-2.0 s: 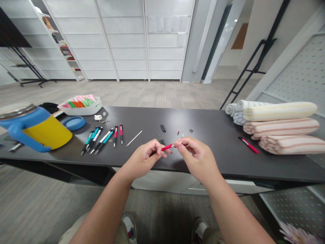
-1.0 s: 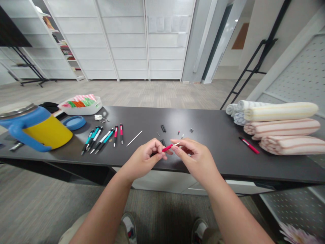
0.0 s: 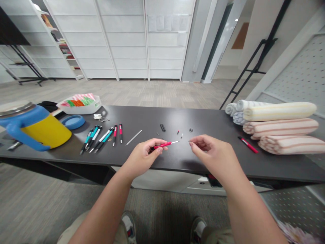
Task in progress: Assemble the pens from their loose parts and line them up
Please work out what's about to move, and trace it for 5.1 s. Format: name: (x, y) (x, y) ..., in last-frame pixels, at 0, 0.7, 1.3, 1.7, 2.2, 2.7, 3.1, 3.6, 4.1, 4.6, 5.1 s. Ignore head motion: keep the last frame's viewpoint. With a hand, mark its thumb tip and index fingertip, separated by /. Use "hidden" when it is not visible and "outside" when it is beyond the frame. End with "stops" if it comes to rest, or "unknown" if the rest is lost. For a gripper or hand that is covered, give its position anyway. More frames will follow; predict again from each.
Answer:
red pen barrel: (164, 145) (164, 148) (164, 155) (157, 140) (155, 140) (156, 140) (153, 138) (150, 136) (148, 134) (148, 135) (157, 138)
black pen front section: (162, 128) (162, 128) (162, 128) (162, 128) (162, 128) (162, 128) (162, 128) (162, 128) (162, 128) (162, 128) (176, 128)
left hand: (163, 149)/(167, 145) (164, 151)/(169, 148) (169, 159)/(172, 158) (159, 143)/(162, 146) (158, 141)/(160, 145) (159, 141)/(160, 145) (156, 139)/(158, 142) (152, 136)/(154, 138) (151, 134)/(153, 137) (150, 134)/(153, 137) (159, 141)/(161, 142)
right hand: (192, 145)/(190, 145) (184, 149)/(180, 150) (179, 154)/(176, 148) (187, 137)/(187, 135) (175, 140)/(175, 133) (180, 135)/(176, 130) (180, 143)/(176, 138) (176, 145)/(176, 143) (168, 133)/(161, 124) (167, 130)/(163, 126) (184, 123)/(182, 124)

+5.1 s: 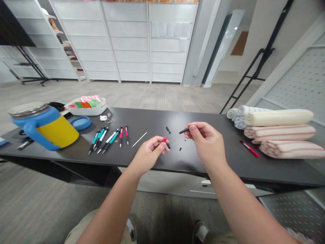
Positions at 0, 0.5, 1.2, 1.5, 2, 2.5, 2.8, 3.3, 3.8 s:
red pen barrel: (164, 140) (167, 150) (164, 151) (166, 153) (171, 152) stops
black pen front section: (184, 131) (190, 142) (177, 148) (178, 151) stops
left hand: (166, 143)/(168, 144) (172, 152)/(174, 152) (170, 152)/(172, 151) (171, 155)/(175, 153) (173, 153)/(176, 154) (173, 154)/(176, 149) (173, 157)/(172, 157) (175, 156)/(174, 155) (175, 157)/(175, 150)
right hand: (191, 126)/(188, 127) (196, 140)/(194, 139) (181, 148)/(180, 149) (183, 149)/(183, 154) (184, 149)/(190, 161) stops

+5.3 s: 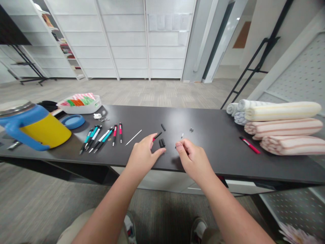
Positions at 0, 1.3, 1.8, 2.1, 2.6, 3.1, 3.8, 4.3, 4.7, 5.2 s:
red pen barrel: (153, 140) (161, 145) (163, 148) hidden hidden hidden hidden hidden (142, 147) (153, 138)
black pen front section: (158, 135) (168, 144) (168, 147) hidden hidden hidden hidden hidden hidden hidden
black rubber pen grip: (161, 144) (177, 145) (176, 147) (170, 150) (170, 146) (171, 148) (167, 151) (168, 151) (141, 129) (140, 134)
left hand: (163, 149)/(157, 136) (163, 147)/(164, 148) (165, 151)/(165, 150) (164, 154)/(165, 154) (165, 151)/(167, 146) (165, 152)/(169, 148) (167, 156)/(165, 148) (167, 154)/(167, 152) (142, 133)/(150, 133) (148, 135)/(150, 135)
right hand: (177, 144)/(178, 152) (175, 148)/(173, 145) (173, 151)/(170, 149) (166, 159)/(165, 147) (182, 145)/(183, 142) (177, 148)/(189, 147) (173, 153)/(184, 151) (175, 153)/(185, 149) (175, 145)/(175, 144) (177, 145)/(177, 144)

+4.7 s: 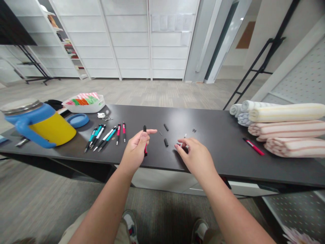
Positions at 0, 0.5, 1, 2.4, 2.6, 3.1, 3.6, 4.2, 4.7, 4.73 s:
red pen barrel: (146, 146) (157, 137) (162, 141) (161, 141) stops
black rubber pen grip: (145, 129) (143, 134) (147, 137) (147, 136) (147, 136) (147, 137) (147, 136) (148, 135) stops
left hand: (146, 132)/(154, 132) (152, 134)/(154, 134) (157, 139)/(158, 138) (156, 138)/(158, 137) (156, 139)/(158, 138) (157, 139)/(158, 138) (156, 138)/(158, 138) (156, 137)/(156, 136) (155, 137)/(144, 130) (155, 137)/(144, 130)
right hand: (178, 145)/(178, 144) (180, 145)/(180, 144) (178, 146)/(177, 145) (177, 149)/(173, 149) (177, 148)/(176, 148) (178, 148)/(176, 149) (177, 149)/(175, 147) (172, 154)/(169, 152) (170, 156)/(170, 156) (170, 156)/(170, 156)

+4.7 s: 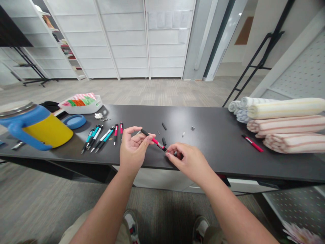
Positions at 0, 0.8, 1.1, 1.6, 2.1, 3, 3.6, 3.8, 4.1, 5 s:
red pen barrel: (156, 142) (156, 142) (156, 142) (156, 142) (156, 142) (157, 146) (153, 144) (148, 142) (151, 145) (162, 145)
black rubber pen grip: (145, 133) (145, 132) (146, 132) (146, 132) (145, 132) (150, 132) (145, 131) (142, 128) (151, 132) (170, 143)
metal pen tip: (192, 129) (192, 129) (192, 129) (192, 129) (192, 129) (192, 129) (192, 129) (190, 131) (187, 133) (176, 143)
left hand: (152, 136)/(140, 130) (153, 136)/(141, 130) (154, 137)/(142, 131) (153, 137)/(141, 131) (152, 136)/(140, 131) (155, 137)/(147, 125) (149, 134)/(144, 127) (146, 133)/(144, 129) (153, 137)/(152, 134) (168, 148)/(172, 145)
right hand: (168, 155)/(168, 155) (166, 156)/(168, 155) (168, 153)/(168, 155) (168, 154)/(166, 152) (169, 153)/(168, 155) (165, 161)/(165, 163) (164, 163)/(164, 158) (184, 138)/(182, 135) (186, 139)/(190, 131) (177, 144)/(177, 143)

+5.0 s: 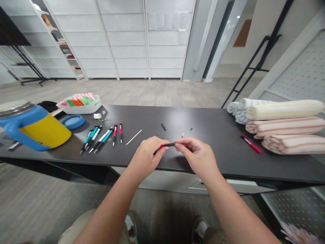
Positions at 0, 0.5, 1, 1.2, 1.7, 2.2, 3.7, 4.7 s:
red pen barrel: (161, 146) (161, 148) (162, 146) (162, 147) hidden hidden (125, 127) (124, 128)
red pen barrel: (252, 145) (252, 145) (252, 145) (252, 145) (252, 145) (252, 145) (241, 133) (181, 146)
white ink refill: (134, 137) (134, 137) (134, 137) (134, 137) (134, 137) (134, 137) (134, 137) (151, 128)
red pen with black grip: (121, 132) (121, 132) (121, 132) (121, 132) (121, 132) (121, 132) (115, 127) (116, 134)
left hand: (168, 149)/(172, 145) (167, 149)/(171, 146) (165, 149)/(169, 146) (165, 149)/(168, 146) (168, 152)/(171, 145) (169, 153)/(172, 149) (128, 134)/(124, 135) (144, 138)/(153, 138)
right hand: (177, 145)/(176, 144) (176, 147)/(176, 147) (174, 149)/(172, 147) (175, 149)/(172, 149) (175, 148)/(179, 157) (175, 147)/(180, 158) (236, 132)/(235, 132) (173, 147)/(176, 148)

